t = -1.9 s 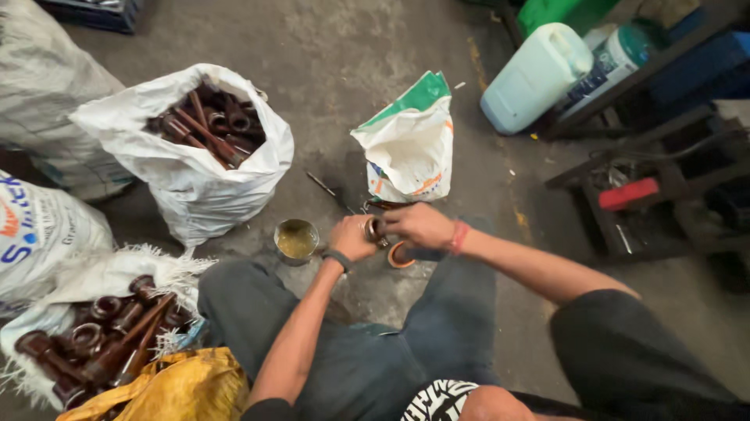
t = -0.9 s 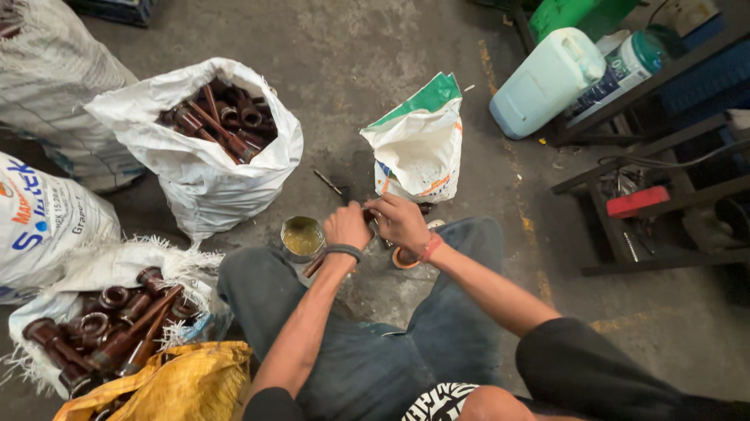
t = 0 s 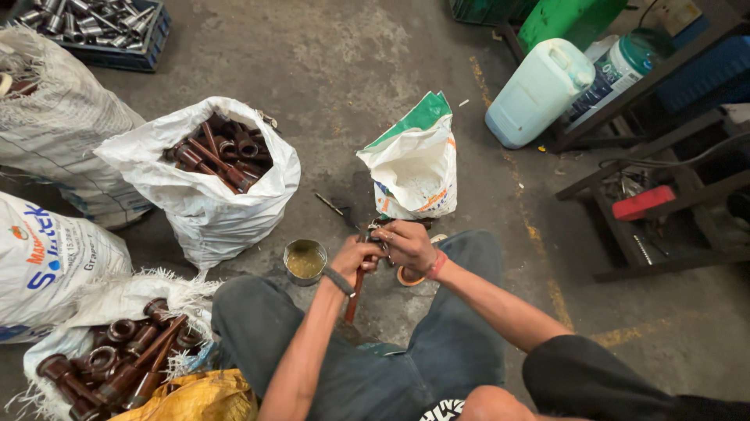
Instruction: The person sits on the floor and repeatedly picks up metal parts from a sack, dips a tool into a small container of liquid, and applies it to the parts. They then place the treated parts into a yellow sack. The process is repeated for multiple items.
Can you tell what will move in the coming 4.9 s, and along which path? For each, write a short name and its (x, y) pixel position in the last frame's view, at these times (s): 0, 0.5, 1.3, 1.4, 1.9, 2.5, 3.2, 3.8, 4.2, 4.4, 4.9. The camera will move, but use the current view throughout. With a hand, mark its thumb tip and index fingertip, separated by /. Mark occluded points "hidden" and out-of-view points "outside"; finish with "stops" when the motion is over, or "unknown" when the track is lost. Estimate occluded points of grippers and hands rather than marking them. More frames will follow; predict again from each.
brown flared metal tube: (357, 276) (356, 257) (351, 253) (354, 253) (358, 253) (362, 252) (361, 253) (359, 254) (357, 260) (358, 260) (364, 267)
small dark scouring pad: (376, 232) (387, 222) (375, 222) (386, 224) hidden hidden hidden hidden hidden (374, 238) (408, 220)
left hand: (381, 254)/(377, 247) (362, 222)/(359, 222) (334, 215)/(356, 221) (330, 214)/(352, 219) (354, 216)/(365, 225) (348, 213)/(356, 221) (350, 215)/(354, 212) (347, 213)/(355, 225) (347, 212)/(353, 227) (352, 218)/(359, 231) (359, 224)/(367, 245)
right hand: (383, 241)/(374, 232) (400, 225)/(393, 217) (374, 225)/(371, 220) (375, 224)/(373, 222) (369, 227)/(367, 222) (369, 225)/(369, 220) (369, 217)/(366, 216) (368, 219)/(365, 221) (367, 229)/(368, 227) (372, 231)/(371, 230) (412, 213)/(406, 213)

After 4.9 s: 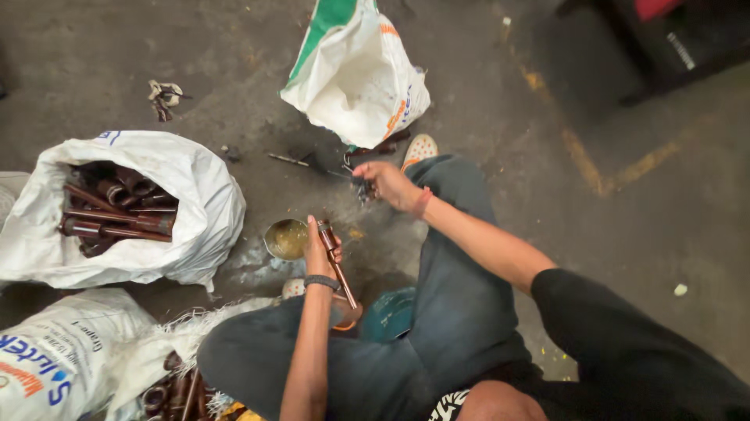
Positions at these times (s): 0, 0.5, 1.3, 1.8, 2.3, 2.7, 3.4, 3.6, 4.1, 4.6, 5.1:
brown flared metal tube: (335, 262) (295, 232) (103, 191) hidden hidden hidden hidden hidden hidden hidden hidden
brown flared metal tube: (362, 179) (362, 179) (362, 179) hidden hidden hidden (252, 214) (207, 229) (162, 243) (172, 236) (153, 252)
small dark scouring pad: (361, 186) (363, 177) (353, 185) (354, 169) (383, 145) (370, 139) (340, 203) (314, 227) (302, 229) (287, 232) (269, 236)
left hand: (308, 219)/(329, 234) (260, 208)/(272, 215) (128, 197)/(74, 182) (135, 192)/(112, 177) (380, 209)/(379, 201) (389, 205)/(385, 202) (256, 215)/(265, 217) (181, 217)/(197, 210) (136, 235)/(141, 228) (150, 227)/(157, 222) (118, 259)/(128, 249)
right hand: (362, 175)/(356, 178) (358, 166)/(351, 168) (346, 173)/(342, 175) (352, 155)/(347, 158) (394, 131)/(383, 134) (380, 131)/(370, 133) (344, 198)/(336, 195) (315, 225)/(312, 225) (287, 250)/(285, 247) (283, 242)/(281, 238) (273, 233)/(264, 231)

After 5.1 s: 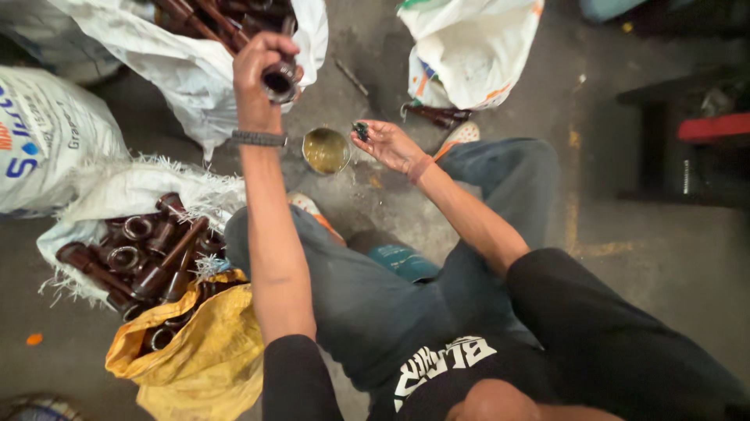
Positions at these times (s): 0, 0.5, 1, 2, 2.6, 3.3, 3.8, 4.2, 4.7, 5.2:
brown flared metal tube: (277, 72) (277, 139) (289, 143) (315, 102) (336, 139) (349, 145) (331, 137) (338, 149) (338, 122) (333, 134)
small dark scouring pad: (361, 131) (379, 150) (352, 173) (371, 153) hidden hidden hidden hidden hidden (400, 151)
left hand: (271, 54)/(287, 51) (303, 154)/(258, 131) (308, 138)/(298, 139) (354, 134)/(334, 104) (365, 141)/(353, 128) (356, 137)/(359, 136) (315, 127)/(347, 138) (335, 131)/(359, 149) (348, 120)/(364, 127) (316, 117)/(336, 125)
right hand: (369, 130)/(357, 123) (384, 147)/(374, 139) (359, 172)/(350, 162) (374, 166)/(369, 161) (395, 171)/(391, 166) (398, 180)/(394, 175) (388, 182)/(386, 177) (390, 186)/(389, 185) (399, 179)/(396, 175) (414, 160)/(407, 146)

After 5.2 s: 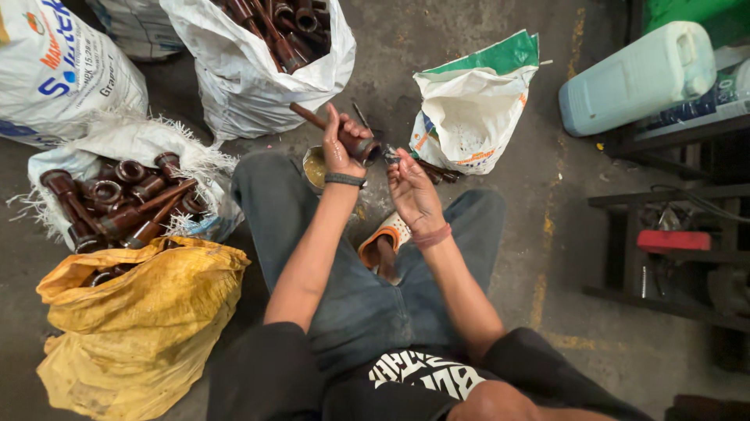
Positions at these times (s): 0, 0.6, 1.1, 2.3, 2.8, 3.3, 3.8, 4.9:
brown flared metal tube: (336, 132) (328, 133) (329, 129) (345, 131) (372, 119) (351, 122) (347, 115) (355, 122)
small dark scouring pad: (390, 154) (372, 149) hidden (383, 158) (400, 160) (389, 154) stops
left hand: (326, 110)/(342, 122) (351, 110)/(343, 123) (355, 111)/(349, 126) (373, 139)/(360, 132) (378, 125)/(375, 122) (378, 131)/(368, 135) (377, 122)/(370, 130) (373, 127)/(374, 131)
right hand: (400, 165)/(397, 153) (376, 151)/(368, 143) (377, 158)/(374, 152) (377, 161)/(376, 157) (388, 156)/(386, 148) (381, 155)/(380, 149) (387, 156)/(385, 150) (390, 155)/(390, 148)

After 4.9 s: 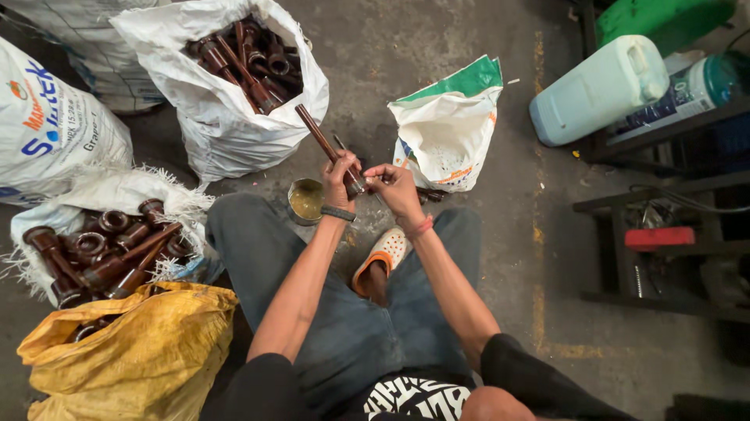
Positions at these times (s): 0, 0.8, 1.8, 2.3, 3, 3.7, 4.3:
brown flared metal tube: (332, 153) (287, 86) hidden hidden hidden hidden hidden
brown flared metal tube: hidden hidden hidden hidden hidden (270, 117) (245, 81)
small dark scouring pad: (370, 181) (400, 177) (437, 149) hidden hidden (362, 176) (310, 197)
left hand: (349, 156)/(350, 160) (308, 111)/(296, 104) (300, 97)/(291, 70) (416, 218)/(426, 213) (390, 207)/(400, 201) (292, 126)/(281, 121) (271, 108)/(254, 105)
right hand: (368, 181)/(368, 175) (401, 183)/(400, 180) (434, 150)/(435, 143) (365, 135)/(362, 125) (446, 121)/(449, 111) (364, 174)/(361, 169) (304, 212)/(298, 202)

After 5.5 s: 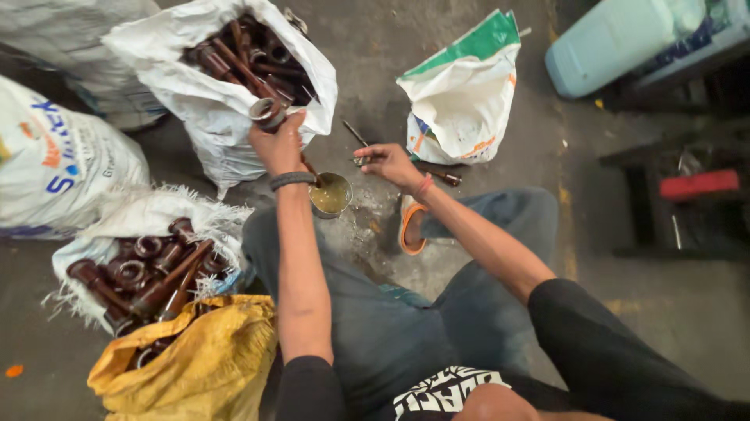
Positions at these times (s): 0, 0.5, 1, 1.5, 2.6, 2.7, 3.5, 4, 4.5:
brown flared metal tube: (281, 134) (267, 162) (247, 147) (305, 147) (360, 195) (360, 211) (365, 211) (363, 213) (375, 200)
small dark scouring pad: (361, 161) (379, 137) (393, 121) (360, 158) hidden hidden (401, 217) (401, 223) hidden
left hand: (301, 110)/(284, 107) (289, 143)/(268, 134) (273, 134)/(251, 124) (324, 140)/(311, 122) (393, 206)/(387, 185) (389, 224)/(389, 203) (393, 219)/(393, 209) (392, 228)/(391, 218) (402, 207)/(398, 196)
right hand: (366, 167)/(358, 157) (385, 133)/(377, 132) (375, 126)/(376, 128) (358, 160)/(353, 151) (405, 203)/(400, 199) (410, 219)/(400, 215) (404, 222)/(404, 226) (403, 225)/(401, 228) (420, 218)/(403, 210)

